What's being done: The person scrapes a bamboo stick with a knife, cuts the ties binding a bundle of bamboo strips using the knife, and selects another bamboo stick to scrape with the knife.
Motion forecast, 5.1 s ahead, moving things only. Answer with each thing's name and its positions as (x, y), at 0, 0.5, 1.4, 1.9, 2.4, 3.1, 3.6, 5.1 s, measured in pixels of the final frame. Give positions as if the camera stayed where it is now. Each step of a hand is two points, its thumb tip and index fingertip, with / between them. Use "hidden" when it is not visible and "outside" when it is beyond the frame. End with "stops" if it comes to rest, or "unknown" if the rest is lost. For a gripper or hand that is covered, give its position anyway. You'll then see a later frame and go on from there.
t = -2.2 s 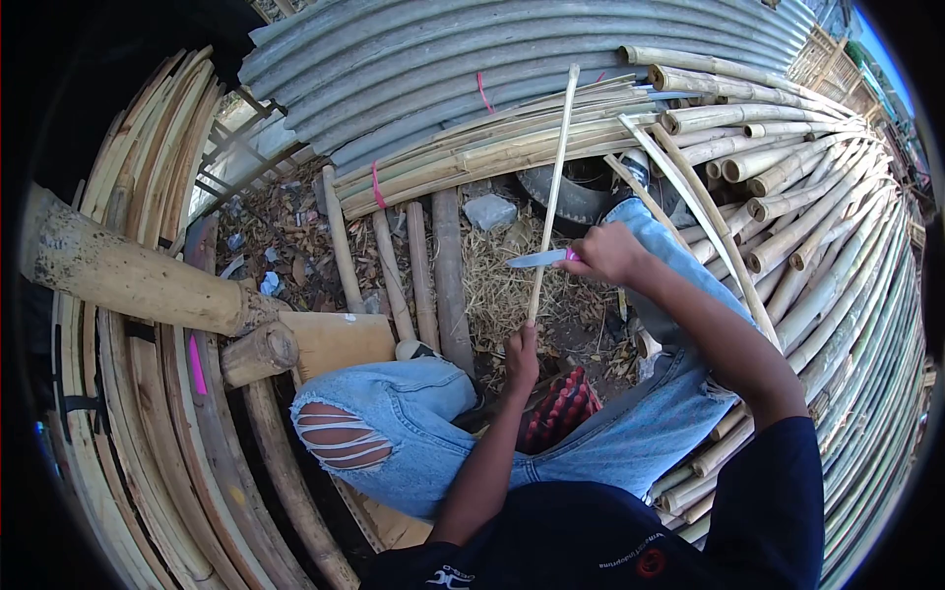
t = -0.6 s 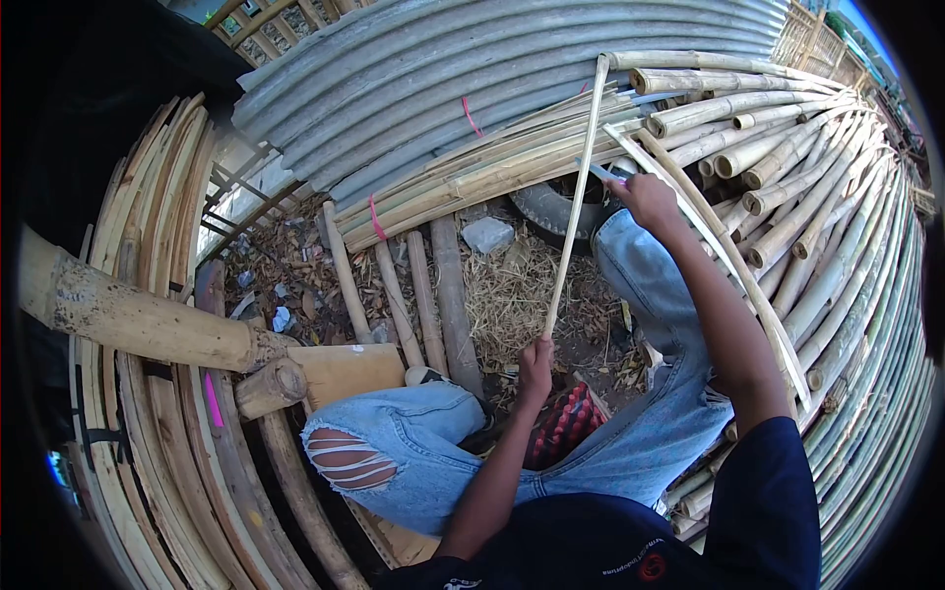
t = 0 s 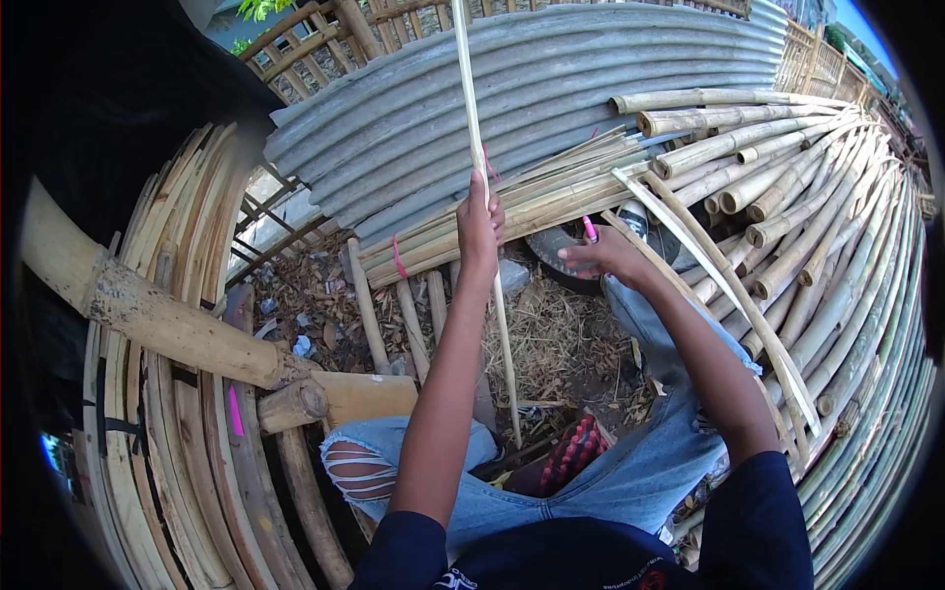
knife with pink handle: (586, 223) (519, 181) (739, 301) (736, 257) (725, 265) (766, 259) (597, 154) (537, 252)
thin pale bamboo strip: (483, 199) (456, 133) (693, 246) (719, 260) (715, 253) (724, 267) stops
left hand: (474, 173)/(490, 211) (397, 37)/(417, 55) (513, 182)/(528, 193) (532, 189)/(544, 203) (528, 202)/(535, 217) (553, 191)/(565, 205) (535, 201)/(549, 232) (527, 363)/(513, 359)
right hand: (563, 250)/(573, 254) (491, 214)/(519, 219) (737, 307)/(738, 308) (732, 275)/(737, 274) (730, 274)/(730, 270) (759, 260)/(753, 273) (601, 146)/(584, 146) (525, 244)/(519, 264)

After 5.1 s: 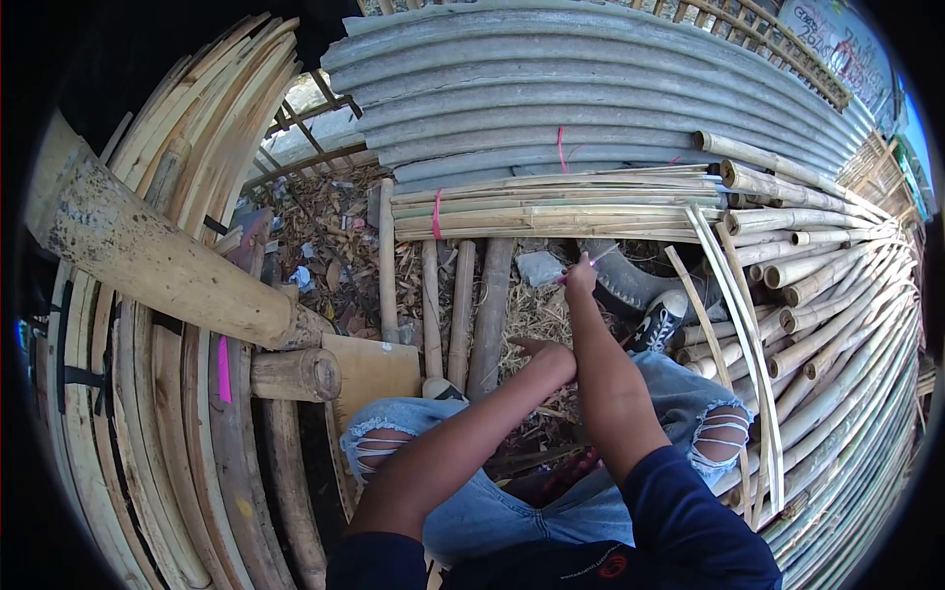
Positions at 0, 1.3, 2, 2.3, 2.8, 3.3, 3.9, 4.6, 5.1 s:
knife with pink handle: (592, 261) (568, 240) (567, 262) (583, 259) (565, 277) (590, 269) (546, 272) (535, 323) (560, 305)
left hand: (567, 383)/(549, 371) (595, 445)/(599, 410) (610, 445)/(617, 422) (606, 485)/(616, 444) (584, 420)/(575, 413) (619, 460)/(619, 439) (590, 427)/(592, 405) (469, 283)/(502, 293) (563, 327)/(557, 309)
right hand: (583, 250)/(569, 267) (559, 249)/(568, 257) (555, 263)/(562, 277) (571, 262)/(578, 274) (554, 279)/(563, 293) (580, 270)/(589, 283) (534, 273)/(540, 284) (539, 313)/(528, 325) (563, 291)/(543, 297)

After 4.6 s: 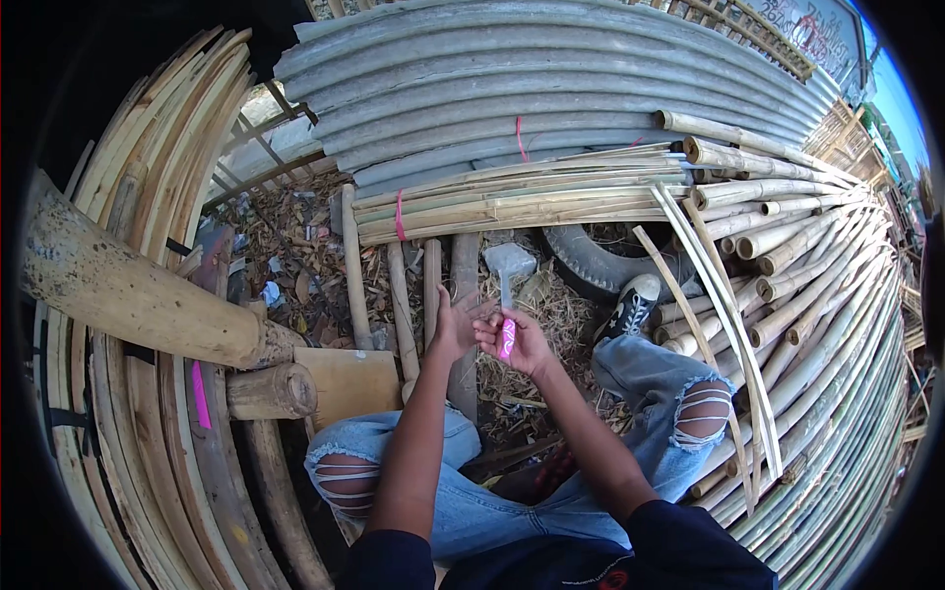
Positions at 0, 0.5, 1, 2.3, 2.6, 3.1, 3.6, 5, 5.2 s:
knife with pink handle: (506, 316) (531, 295) (589, 186) (608, 210) (602, 205) (600, 204) (606, 206) (680, 194) (708, 178)
flat tan bamboo strip: hidden hidden hidden (533, 207) (533, 207) (536, 204) (539, 204) (579, 189) (607, 180)
left hand: (436, 282)/(471, 289) (535, 317)/(528, 299) (483, 239)/(473, 231) (462, 203)/(467, 221) (464, 206)/(469, 227) (464, 204)/(472, 221) (462, 205)/(468, 221) (514, 214)/(507, 187) (532, 207)/(527, 179)
right hand: (509, 305)/(500, 319) (533, 281)/(512, 289) (579, 189)/(584, 206) (587, 203)/(587, 209) (581, 200)/(583, 207) (578, 193)/(580, 203) (583, 197)/(586, 203) (660, 177)/(665, 187) (688, 161)/(694, 173)

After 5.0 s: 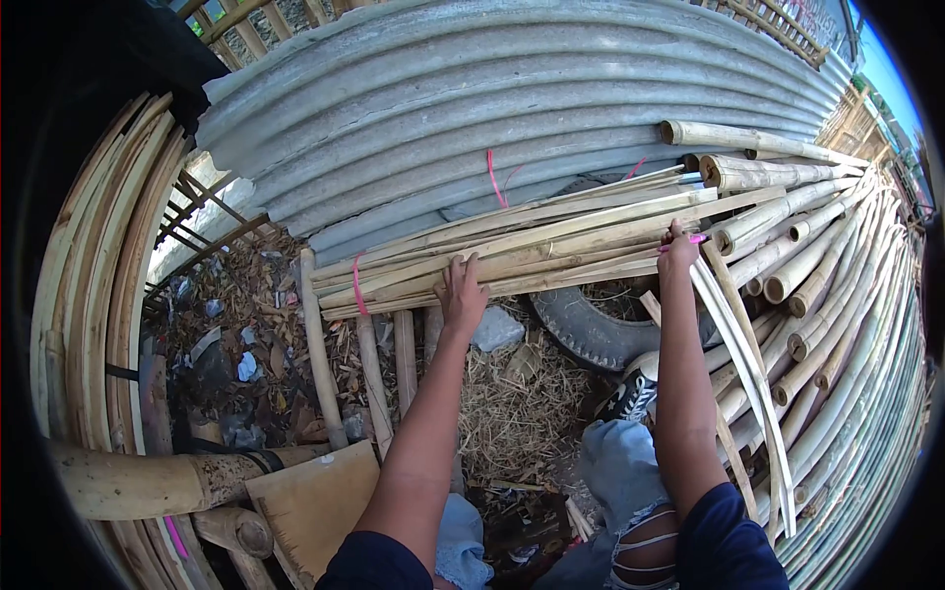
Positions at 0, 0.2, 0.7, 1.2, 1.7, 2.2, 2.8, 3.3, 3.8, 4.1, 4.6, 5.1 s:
knife with pink handle: (700, 237) (736, 219) (808, 88) (776, 247) (719, 293) (728, 265) (734, 265) (723, 275) (582, 329) (548, 348) (541, 337) (676, 309)
flat tan bamboo strip: (569, 245) (605, 228) (707, 148) (651, 297) (630, 270) (636, 260) (653, 278) (628, 262) (487, 232) (452, 245) (473, 239) (560, 226)
left hand: (486, 288)/(473, 254) (507, 280)/(498, 244) (618, 297)/(613, 268) (546, 481)/(540, 470) (549, 451)/(555, 438) (558, 436)/(564, 431) (523, 431)/(521, 431) (582, 410)/(571, 373) (516, 369)/(509, 348) (492, 364)/(479, 348) (502, 368)/(484, 353) (543, 408)/(550, 378)
right hand: (673, 217)/(680, 230) (710, 197)/(718, 213) (747, 85)/(786, 134) (680, 292)/(739, 334) (644, 297)/(684, 342) (672, 273)/(701, 314) (678, 269)/(707, 314) (659, 287)/(695, 332) (555, 387)/(574, 369) (527, 399)/(545, 385) (519, 393)/(540, 377) (593, 363)/(643, 347)

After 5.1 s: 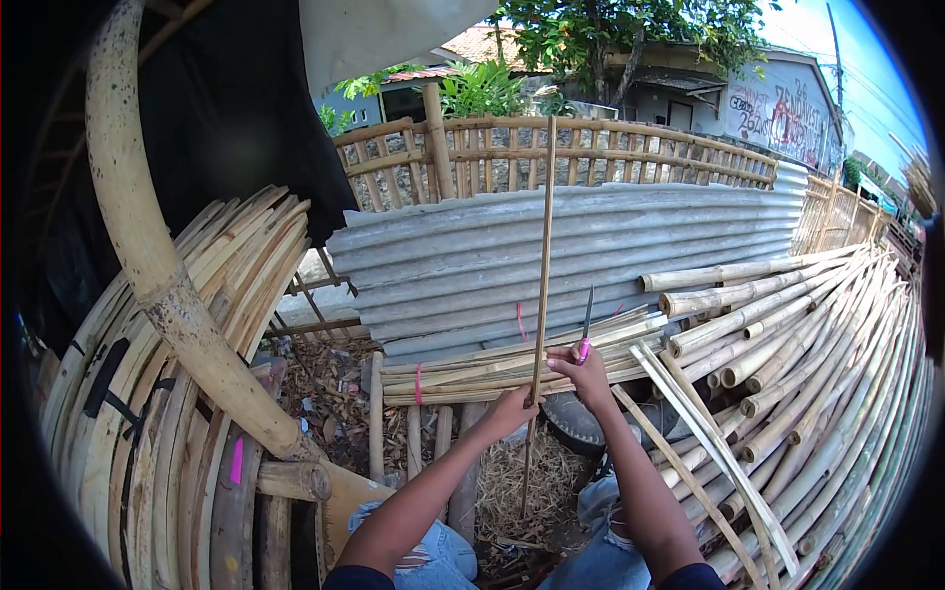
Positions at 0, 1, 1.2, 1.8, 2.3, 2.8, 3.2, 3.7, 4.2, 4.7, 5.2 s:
knife with pink handle: (585, 339) (566, 345) (568, 354) (568, 314) (569, 268) (562, 239) (570, 199) (566, 191) (576, 193) (612, 219) (618, 252)
flat tan bamboo strip: (542, 317) (540, 313) (547, 323) (544, 323) (538, 322) (539, 334) (534, 332) (535, 336) (540, 362) (554, 376) (559, 393)
left hand: (536, 408)/(540, 395) (544, 373)/(545, 371) (548, 370)/(552, 369) (542, 370)/(544, 371) (539, 371)/(539, 372) (539, 374)/(540, 375) (535, 374)/(537, 377) (536, 378)/(537, 381) (542, 390)/(542, 394) (550, 417)/(553, 414) (561, 423)/(561, 423)
right hand: (552, 363)/(574, 358) (561, 359)/(583, 357) (567, 368)/(588, 355) (560, 329)/(592, 322) (560, 281)/(593, 278) (552, 250)/(587, 259) (559, 216)/(596, 227) (558, 200)/(600, 207) (563, 200)/(598, 211) (601, 226)/(631, 237) (588, 267)/(610, 274)

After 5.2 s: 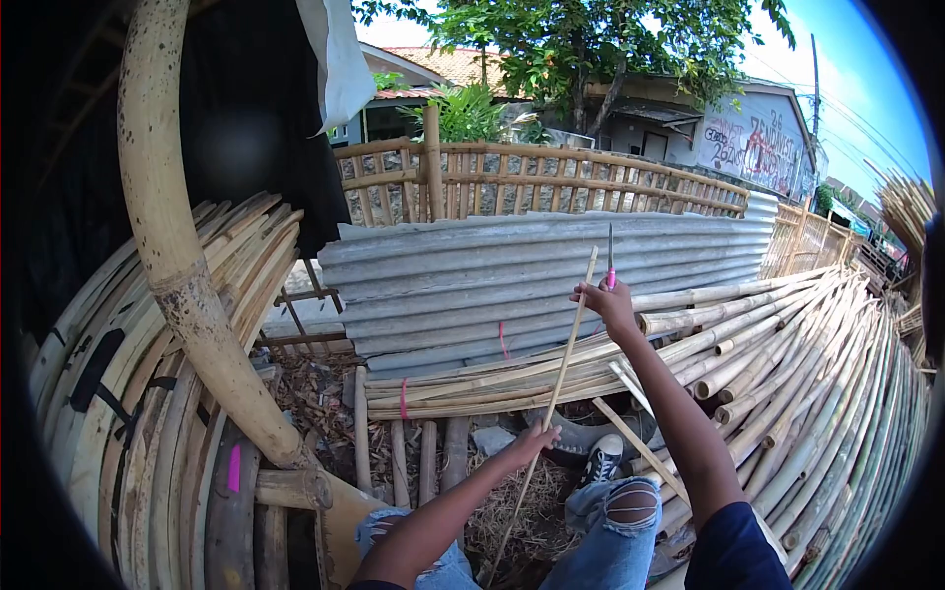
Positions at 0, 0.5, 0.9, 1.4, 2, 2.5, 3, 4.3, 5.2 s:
knife with pink handle: (610, 271) (601, 265) (572, 252) (526, 263) (545, 229) (546, 274) (547, 319) (610, 254) (575, 293)
flat tan bamboo strip: (555, 398) (541, 370) (529, 379) (529, 392) (532, 382) (525, 381) (524, 382) (535, 388) (536, 390)
left hand: (555, 428)/(554, 429) (546, 345)/(554, 357) (540, 346)/(541, 355) (540, 347)/(545, 354) (540, 347)/(544, 357) (532, 346)/(535, 360) (531, 346)/(536, 362) (539, 353)/(544, 373) (543, 352)/(546, 372)
right hand: (584, 284)/(602, 290) (588, 259)/(584, 279) (576, 264)/(582, 257) (544, 264)/(544, 261) (562, 233)/(556, 233) (594, 240)/(603, 254) (545, 329)/(564, 327) (602, 257)/(614, 275) (567, 300)/(595, 308)

